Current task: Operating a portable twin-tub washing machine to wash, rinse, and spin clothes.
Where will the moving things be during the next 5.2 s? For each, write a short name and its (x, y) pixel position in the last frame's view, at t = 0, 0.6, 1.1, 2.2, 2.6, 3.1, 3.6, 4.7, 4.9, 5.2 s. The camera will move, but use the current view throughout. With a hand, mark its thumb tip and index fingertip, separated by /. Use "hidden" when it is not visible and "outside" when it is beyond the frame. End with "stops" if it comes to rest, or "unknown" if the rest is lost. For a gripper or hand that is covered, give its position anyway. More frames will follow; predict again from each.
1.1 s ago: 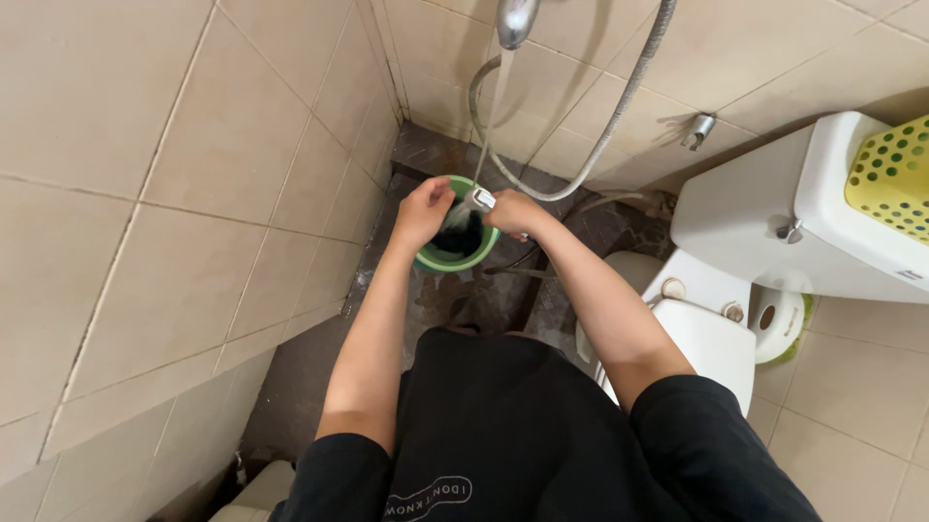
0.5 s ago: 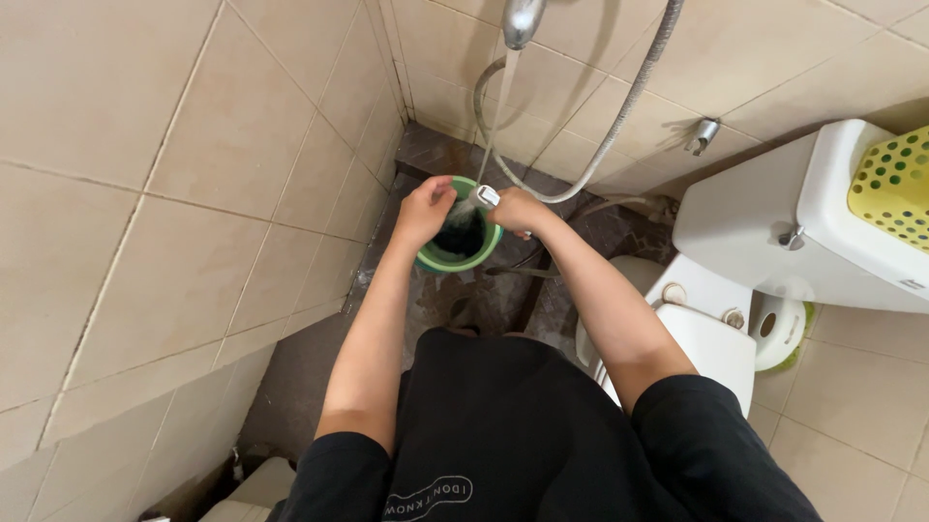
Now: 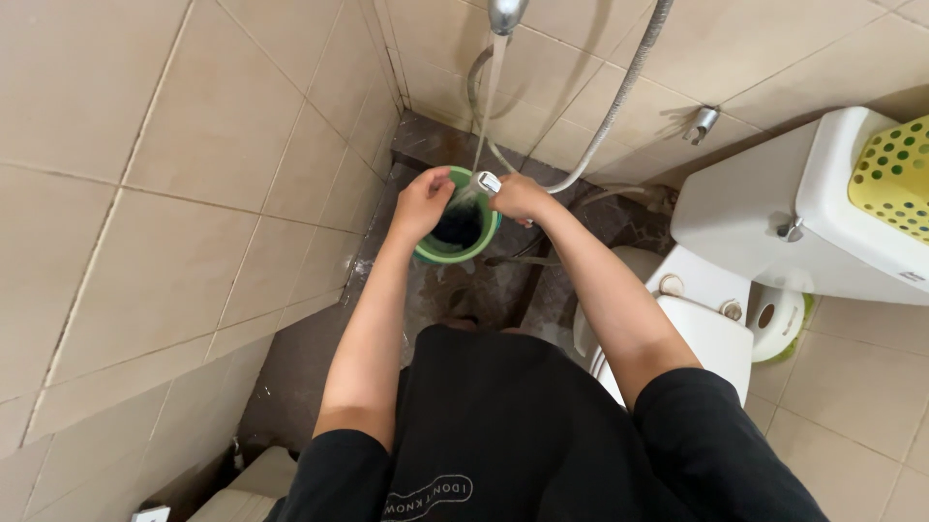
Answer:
white and chrome bidet sprayer: (491, 184) (482, 195) (479, 202) (523, 218) (643, 190) (785, 142) (744, 129) (760, 107) stops
left hand: (451, 184)/(447, 169) (447, 194)/(444, 182) (440, 202)/(437, 189) (511, 185)/(509, 171) (598, 188)/(598, 173) (707, 161)/(707, 147) (709, 148)/(711, 132) outside outside (491, 162)/(492, 129)
right hand: (492, 202)/(497, 204) (488, 213)/(489, 216) (485, 222)/(487, 225) (516, 239)/(518, 234) (618, 209)/(637, 190) (758, 141)/(778, 139) (689, 158)/(711, 162) outside outside (550, 157)/(545, 134)

